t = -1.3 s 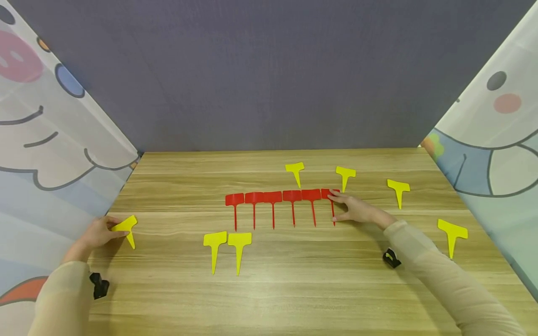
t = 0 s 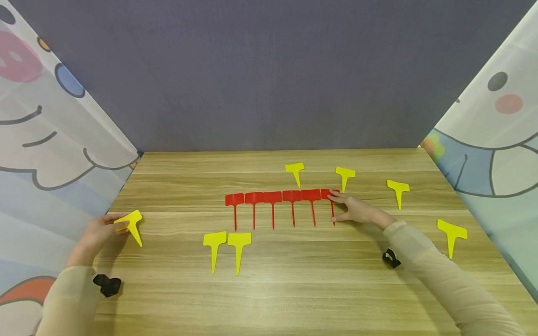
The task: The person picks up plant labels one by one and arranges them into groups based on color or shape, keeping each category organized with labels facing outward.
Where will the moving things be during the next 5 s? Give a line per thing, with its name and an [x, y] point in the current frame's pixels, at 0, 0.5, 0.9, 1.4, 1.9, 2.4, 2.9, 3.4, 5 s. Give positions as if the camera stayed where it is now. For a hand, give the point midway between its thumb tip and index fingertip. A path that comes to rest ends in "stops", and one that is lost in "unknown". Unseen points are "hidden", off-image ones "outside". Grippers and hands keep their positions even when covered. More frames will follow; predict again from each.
yellow T-shaped plant label: [131, 221] [145, 217] [157, 213] [177, 208] [200, 205] [223, 205] [240, 211] [252, 220] [263, 238]
left hand: [119, 222] [131, 215] [147, 211] [165, 205] [191, 202] [216, 201] [235, 207] [246, 218] [261, 236]

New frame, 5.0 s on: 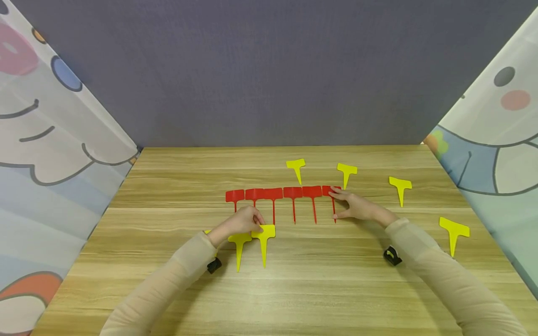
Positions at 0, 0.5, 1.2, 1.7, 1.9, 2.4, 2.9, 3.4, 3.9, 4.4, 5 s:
left hand: [261, 233] [262, 233] [263, 233] [263, 233] [263, 230] [254, 228] [236, 232] [219, 239] [216, 246] [217, 254] [215, 258]

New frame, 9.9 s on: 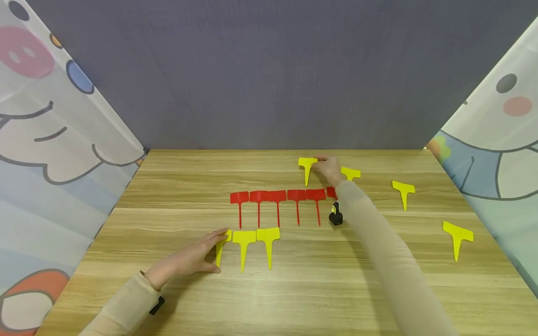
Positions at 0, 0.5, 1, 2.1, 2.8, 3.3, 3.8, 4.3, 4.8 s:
yellow T-shaped plant label: [308, 165] [307, 168] [303, 179] [292, 215] [293, 230] [293, 234] stops
right hand: [314, 161] [315, 163] [311, 173] [299, 210] [301, 226] [299, 229] stops

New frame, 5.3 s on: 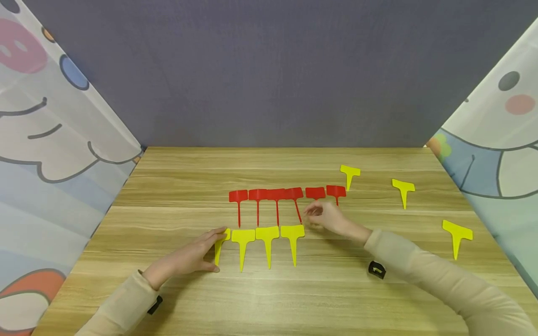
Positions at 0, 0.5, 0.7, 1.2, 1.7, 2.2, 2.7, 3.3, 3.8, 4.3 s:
right hand: [306, 219] [319, 200] [325, 194] [340, 181] [348, 174] [351, 171] stops

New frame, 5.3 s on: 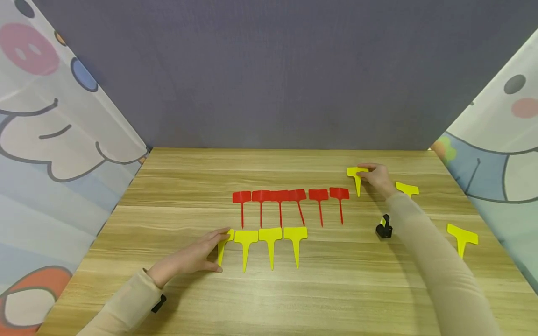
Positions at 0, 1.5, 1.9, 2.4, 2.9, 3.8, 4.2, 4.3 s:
yellow T-shaped plant label: [357, 175] [343, 188] [337, 195] [331, 206] [328, 215] [322, 230] stops
right hand: [362, 169] [349, 183] [343, 190] [336, 202] [334, 211] [327, 227] stops

